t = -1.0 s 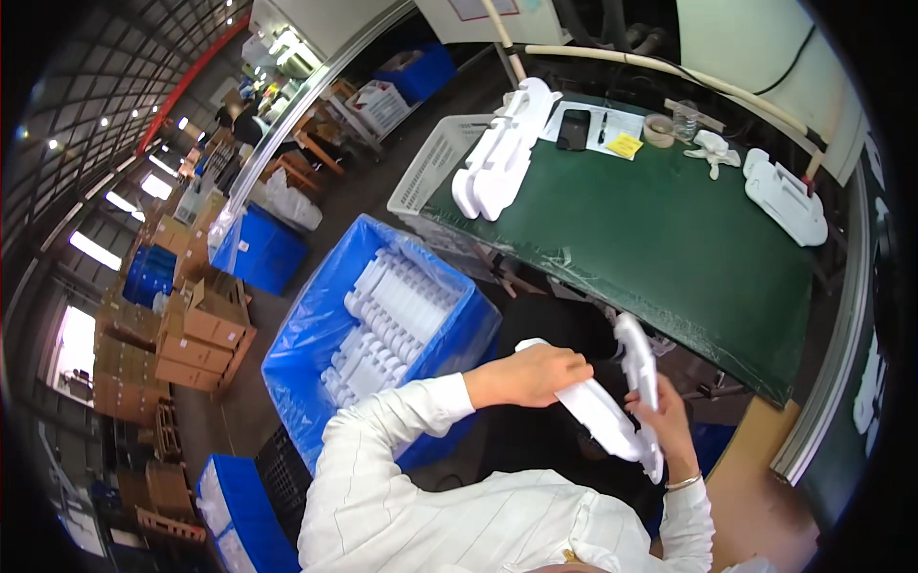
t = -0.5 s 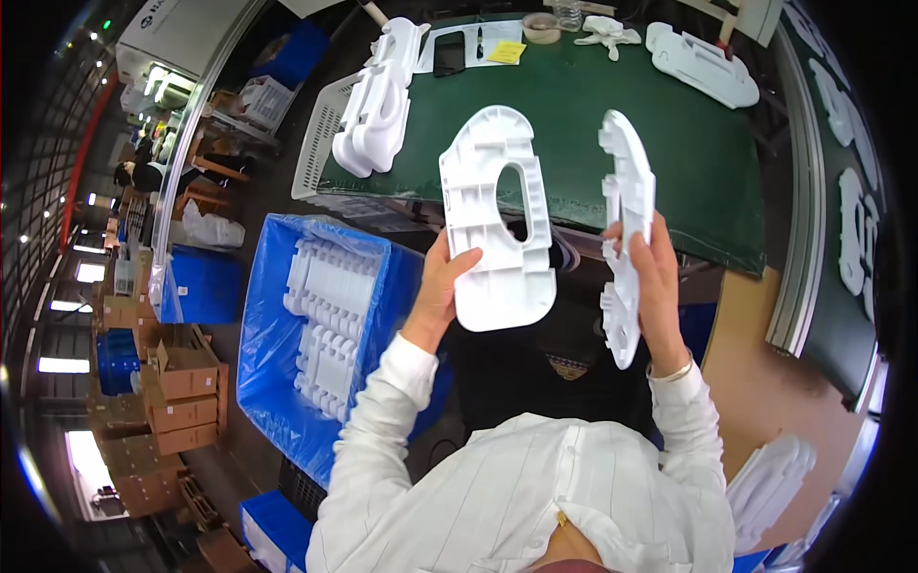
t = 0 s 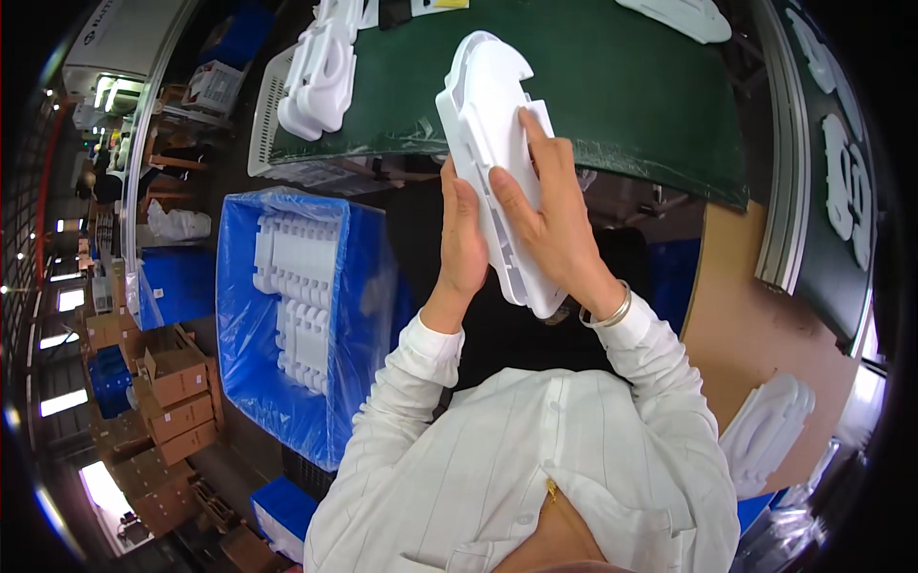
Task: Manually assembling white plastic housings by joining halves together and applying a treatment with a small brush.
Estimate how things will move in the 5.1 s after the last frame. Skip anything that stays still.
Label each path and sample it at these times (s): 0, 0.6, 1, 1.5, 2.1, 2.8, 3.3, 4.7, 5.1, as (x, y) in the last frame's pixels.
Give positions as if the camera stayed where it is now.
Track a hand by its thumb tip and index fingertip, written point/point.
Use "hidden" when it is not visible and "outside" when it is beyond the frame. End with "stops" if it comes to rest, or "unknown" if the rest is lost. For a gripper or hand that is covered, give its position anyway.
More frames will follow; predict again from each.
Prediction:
white plastic housing half: (473, 175) (507, 205) (509, 194) (511, 192) (494, 186) (485, 171) (471, 213) (437, 238) (449, 233)
white plastic housing half: (505, 160) (543, 201) (540, 192) (534, 189) (506, 173) (480, 192) (464, 227) (431, 252) (443, 247)
left hand: (450, 180)/(473, 144) (484, 186)/(507, 154) (483, 186)/(506, 152) (533, 206)/(504, 157) (464, 178)/(448, 147) (366, 164)/(411, 136) (302, 175)/(363, 156) (293, 210)/(356, 206) (363, 205)/(390, 200)
right hand: (498, 175)/(530, 114) (532, 152)/(568, 112) (519, 164)/(565, 118) (539, 167)/(551, 130) (578, 222)/(549, 207) (562, 271)/(576, 230) (551, 288)/(569, 258) (518, 279)/(512, 257) (522, 276)/(518, 251)

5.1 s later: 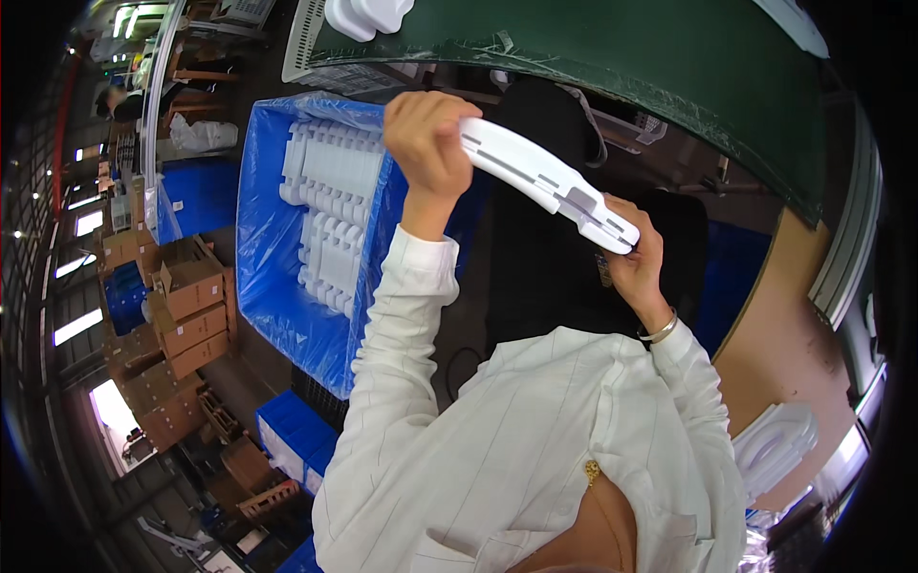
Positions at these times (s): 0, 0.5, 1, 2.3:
left hand: (439, 114)/(466, 115) (444, 104)/(460, 122) (554, 138)/(538, 151) (586, 210)/(594, 179)

